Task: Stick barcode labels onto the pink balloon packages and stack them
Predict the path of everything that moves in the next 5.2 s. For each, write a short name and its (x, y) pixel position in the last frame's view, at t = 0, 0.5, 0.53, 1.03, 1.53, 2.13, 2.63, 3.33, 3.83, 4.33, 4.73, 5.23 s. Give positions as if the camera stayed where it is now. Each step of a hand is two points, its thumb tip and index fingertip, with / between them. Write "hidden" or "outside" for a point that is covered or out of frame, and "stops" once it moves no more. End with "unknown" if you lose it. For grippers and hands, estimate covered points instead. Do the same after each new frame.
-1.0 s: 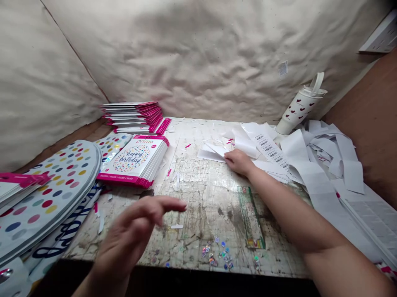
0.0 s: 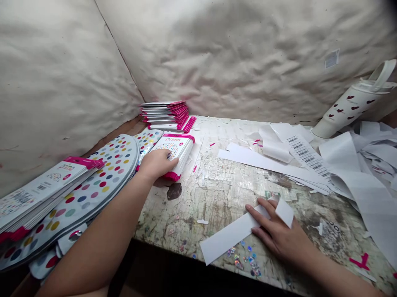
bundle of pink balloon packages: (172, 150) (171, 145) (171, 145) (171, 146) (168, 147) (167, 147) (181, 138) (229, 177) (328, 212) (313, 210) (299, 209) (247, 206)
white paper strip: (245, 226) (254, 215) (254, 215) (256, 210) (250, 210) (250, 210) (250, 210) (250, 210) (258, 204) (261, 209) (246, 200) (213, 197)
left hand: (177, 159)/(170, 156) (175, 154)/(172, 154) (177, 155)/(172, 154) (181, 157)/(173, 156) (169, 153)/(171, 142) (169, 152)/(167, 150) (160, 149)/(148, 132) (220, 179)/(212, 164) (225, 256)/(229, 224) (220, 225)/(216, 222) (212, 200)/(203, 200) (209, 199)/(201, 198)
right hand: (256, 228)/(249, 208) (264, 220)/(254, 210) (264, 221)/(254, 211) (260, 221)/(250, 206) (190, 154)/(186, 151) (181, 144)/(179, 147) (198, 148)/(199, 135) (245, 184)/(242, 171) (341, 201)/(332, 188) (326, 203)/(316, 191) (308, 202)/(299, 188) (264, 189)/(266, 181)

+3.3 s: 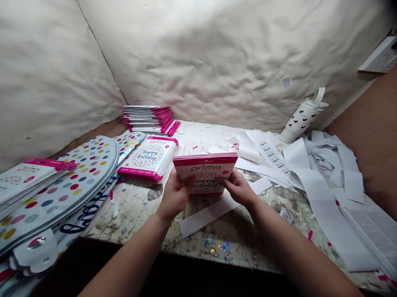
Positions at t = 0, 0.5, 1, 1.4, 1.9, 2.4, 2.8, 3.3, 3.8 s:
bundle of pink balloon packages: (205, 173) (282, 199) (273, 198) (261, 198) (223, 200) stops
white paper strip: (226, 204) (233, 199) (235, 203) (223, 196) (193, 196) (192, 196) (251, 193) stops
barcode label sheet: (272, 155) (272, 155) (272, 155) (272, 155) (272, 155) (272, 155) (272, 155) (275, 152) (285, 151)
left hand: (197, 175)/(191, 164) (201, 248)/(207, 219) (198, 220)/(195, 218) (191, 197)/(183, 198) (189, 197)/(182, 197) (187, 195)/(181, 195) (204, 197)/(201, 191) (223, 206)/(226, 200) (273, 153)/(268, 153)
right hand: (219, 179)/(217, 169) (291, 190)/(286, 181) (282, 193)/(277, 184) (268, 192)/(264, 182) (237, 185)/(239, 178) (258, 197)/(257, 191) (264, 189)/(262, 185) (279, 153)/(279, 148) (287, 142)/(289, 127)

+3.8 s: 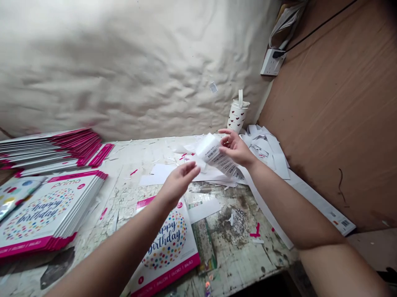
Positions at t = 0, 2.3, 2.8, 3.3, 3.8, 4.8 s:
bundle of pink balloon packages: (165, 243) (165, 243) (158, 244) (159, 243) (158, 247) (159, 243)
white paper strip: (202, 210) (119, 252) (156, 230) (162, 227) (161, 233) (149, 245)
barcode label sheet: (220, 158) (211, 179) stops
barcode sticker: hidden hidden (146, 228) (155, 229) (152, 231) (150, 251)
left hand: (202, 168)/(203, 166) (112, 250)/(105, 259) (161, 230)/(154, 237) (169, 226)/(164, 232) (162, 239)/(170, 232) (183, 271)/(179, 239)

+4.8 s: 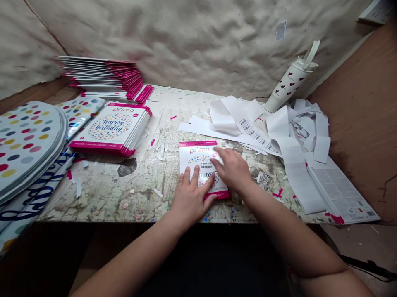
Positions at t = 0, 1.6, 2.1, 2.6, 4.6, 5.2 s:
bundle of pink balloon packages: (202, 170) (151, 189) outside outside stops
bundle of pink balloon packages: (111, 125) (111, 125) (111, 125) (111, 125) (115, 121) (263, 160)
white paper strip: (195, 168) (144, 183) outside outside outside hidden
white paper strip: hidden hidden hidden (219, 133) (139, 160) (151, 156)
barcode sticker: (207, 167) hidden hidden outside outside hidden
right hand: (209, 164)/(209, 155) (211, 149)/(212, 136) (208, 156)/(206, 154) (207, 135)/(205, 134) (126, 118)/(129, 112) (274, 156)/(272, 152)

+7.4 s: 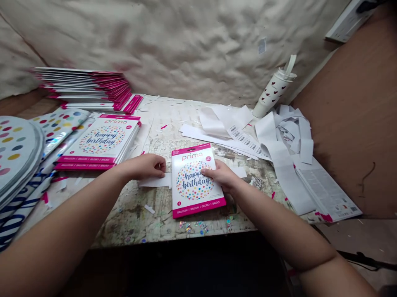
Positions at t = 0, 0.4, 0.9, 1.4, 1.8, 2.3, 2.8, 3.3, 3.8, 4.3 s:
white paper strip: (165, 179) (228, 167) (228, 167) (228, 167) (228, 167) (228, 167) (163, 180) (195, 168) (193, 169) (195, 172)
barcode label sheet: (245, 139) (242, 133) (251, 133) (256, 138) (255, 138) (246, 143) stops
barcode sticker: hidden hidden hidden hidden (246, 127) (259, 132) (222, 145) (211, 133) (195, 161) (198, 160)
left hand: (163, 177)/(161, 175) (174, 157)/(169, 155) (237, 135)/(231, 142) (246, 118)/(247, 121) (245, 118)/(245, 120) (215, 95)/(214, 106) (158, 186)/(150, 183) (186, 170)/(180, 171) (196, 173)/(191, 172) (201, 171)/(195, 174)
right hand: (199, 172)/(201, 165) (246, 135)/(246, 135) (246, 124)/(249, 105) (258, 128)/(255, 123) (259, 129)/(255, 122) (258, 148)/(264, 130) (231, 173)/(225, 146) (214, 166)/(218, 140) (204, 194)/(198, 162) (210, 193)/(200, 162)

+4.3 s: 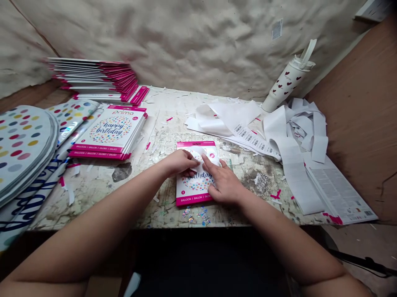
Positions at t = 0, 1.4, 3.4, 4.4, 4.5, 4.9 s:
bundle of pink balloon packages: (197, 173) (198, 171) outside stops
white paper strip: (198, 164) (191, 168) outside hidden hidden hidden
white paper strip: hidden hidden (218, 133) (189, 173) (186, 176) (190, 172)
barcode sticker: (202, 153) (205, 165) outside hidden hidden hidden
left hand: (204, 164)/(198, 167) (209, 193)/(205, 173) (48, 146)/(41, 134) (123, 138)/(109, 128) (134, 142)/(129, 133) (166, 176)/(168, 178)
right hand: (212, 186)/(204, 155) (209, 163)/(213, 159) (214, 137)/(214, 130) (192, 176)/(193, 181) (190, 182)/(190, 186) (214, 173)/(205, 171)

